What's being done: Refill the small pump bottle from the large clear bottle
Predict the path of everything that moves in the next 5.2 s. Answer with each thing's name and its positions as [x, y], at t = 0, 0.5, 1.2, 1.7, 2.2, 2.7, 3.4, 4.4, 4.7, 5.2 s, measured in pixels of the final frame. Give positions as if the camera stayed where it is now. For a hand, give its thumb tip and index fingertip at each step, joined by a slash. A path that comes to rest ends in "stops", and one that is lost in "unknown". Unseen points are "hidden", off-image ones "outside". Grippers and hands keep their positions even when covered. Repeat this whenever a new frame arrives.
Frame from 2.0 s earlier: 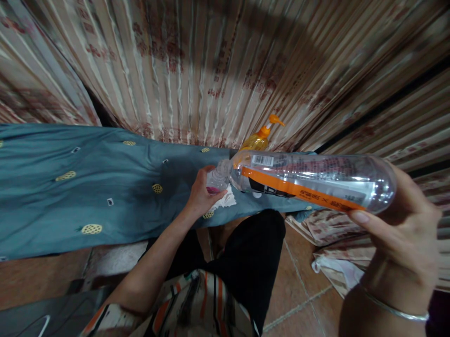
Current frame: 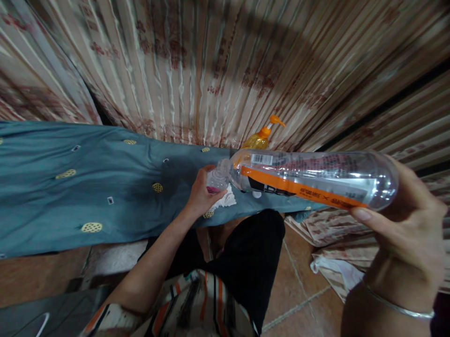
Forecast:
large clear bottle with orange label: [311, 178] [312, 177] [311, 173] [311, 171] [312, 168] [312, 168] [312, 165] [313, 163] stops
right hand: [335, 205]/[378, 157] [338, 206]/[379, 156] [337, 202]/[375, 151] [338, 200]/[381, 147] [338, 198]/[384, 140] [337, 198]/[384, 137] [342, 195]/[386, 133] [340, 198]/[384, 130] [341, 195]/[387, 129] [345, 193]/[391, 129]

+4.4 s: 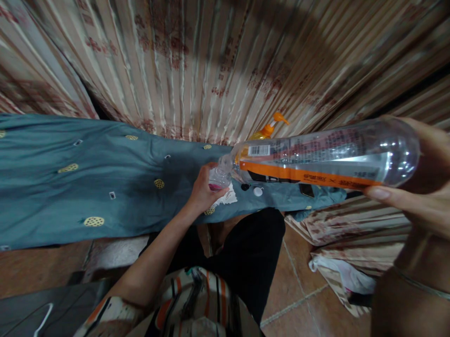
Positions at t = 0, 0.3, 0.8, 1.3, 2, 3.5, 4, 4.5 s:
large clear bottle with orange label: [318, 158] [318, 157] [320, 158] [320, 156] [322, 153] [297, 177] [274, 194] [225, 192]
left hand: [226, 188]/[216, 166] [226, 188]/[216, 167] [226, 188]/[217, 166] [226, 188]/[216, 166] [227, 188]/[216, 166] [226, 189]/[216, 163] [226, 189]/[210, 160] [204, 191]/[190, 170]
right hand: [345, 193]/[393, 124] [346, 190]/[396, 123] [350, 188]/[400, 123] [359, 188]/[407, 116] [359, 189]/[405, 113] [335, 201]/[343, 170] [305, 221]/[289, 209] [248, 214]/[226, 213]

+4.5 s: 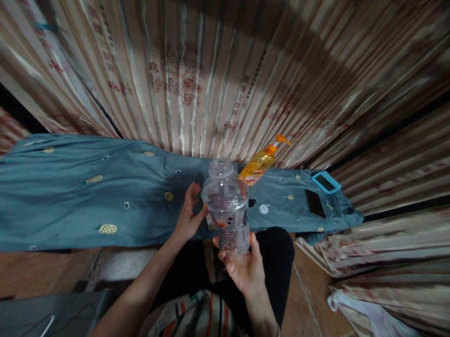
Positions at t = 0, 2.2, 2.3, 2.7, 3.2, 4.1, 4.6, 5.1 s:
large clear bottle with orange label: [228, 208] hidden [168, 187] stops
black bottle cap: [252, 202] [257, 183] [257, 182] [237, 178] [227, 181] [227, 180] stops
right hand: [250, 232]/[228, 229] [250, 188]/[252, 181] [250, 186]/[252, 178] [237, 184]/[231, 174] [231, 184]/[223, 182] [224, 187]/[225, 179] [219, 187]/[224, 179] [220, 185]/[224, 176]

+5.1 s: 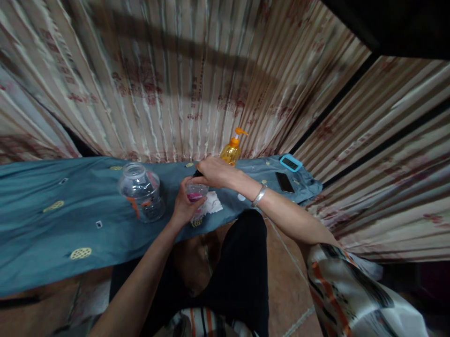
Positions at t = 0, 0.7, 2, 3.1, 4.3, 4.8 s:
small clear bottle with pink label: [196, 190] [198, 192] [197, 192] [201, 190] [208, 191] [210, 194]
black bottle cap: [198, 174] [199, 177] [197, 178] [203, 178] [212, 179] [215, 182]
white tissue: [209, 205] [209, 205] [204, 211] [204, 177] [216, 188] [213, 177]
left hand: [205, 197]/[191, 180] [205, 198]/[193, 180] [204, 198]/[192, 180] [208, 197]/[195, 180] [212, 201]/[204, 182] [216, 205]/[203, 186]
right hand: [192, 182]/[195, 174] [194, 184]/[198, 178] [203, 207]/[206, 201] [198, 180]/[201, 174] [205, 196]/[214, 179] [212, 183]/[213, 178]

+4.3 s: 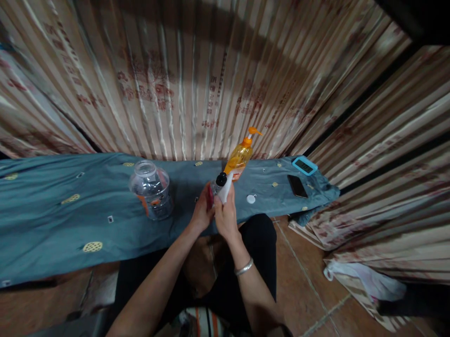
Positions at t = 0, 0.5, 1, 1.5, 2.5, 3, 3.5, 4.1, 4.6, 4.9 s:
small clear bottle with pink label: [217, 191] [219, 194] [220, 196] [221, 197] [206, 204] [216, 195] [212, 180] [237, 180] [239, 175] [239, 175]
black bottle cap: [221, 179] [224, 182] [223, 182] [224, 182] [205, 179] [217, 172] [213, 160] [243, 166] [245, 159] [245, 160]
white tissue: [226, 189] [223, 177] [226, 183] [223, 177] [218, 210] [212, 220] [210, 213] [210, 209] stops
left hand: [220, 202]/[214, 182] [224, 206]/[212, 186] [225, 206]/[213, 186] [222, 210]/[210, 191] [212, 205]/[200, 188] [216, 196]/[205, 179] [215, 184]/[202, 169] [235, 195]/[224, 174] [214, 215]/[205, 197] [209, 220]/[201, 203]
right hand: [215, 197]/[224, 180] [221, 184]/[223, 178] [222, 187]/[223, 180] [224, 184]/[223, 180] [211, 193]/[208, 192] [211, 198]/[210, 195] [210, 192]/[219, 179] [228, 189]/[233, 186] [233, 179]/[239, 176] [232, 181]/[237, 177]

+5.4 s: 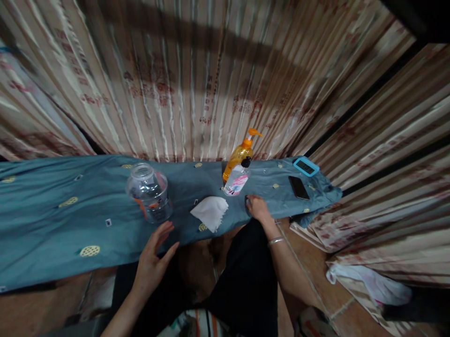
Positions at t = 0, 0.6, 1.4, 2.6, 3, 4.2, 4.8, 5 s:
large clear bottle with orange label: [149, 194] [150, 191] [156, 193] [155, 194] [155, 198] [176, 204] [174, 203] [178, 208]
white bottle cap: [249, 201] [139, 170] hidden [144, 172] [141, 175] [167, 183] [165, 181] [173, 191]
white tissue: [210, 212] [210, 212] [210, 212] [199, 209] [182, 187] [189, 209] [187, 208] [189, 225]
left hand: [176, 242]/[169, 225] [169, 203]/[124, 177] [167, 202]/[143, 182] [169, 205]/[147, 192] [171, 209]/[153, 199] [180, 221]/[170, 204] [183, 222]/[164, 197] [186, 222]/[159, 197]
right hand: [241, 201]/[243, 195] [156, 177]/[139, 161] unknown

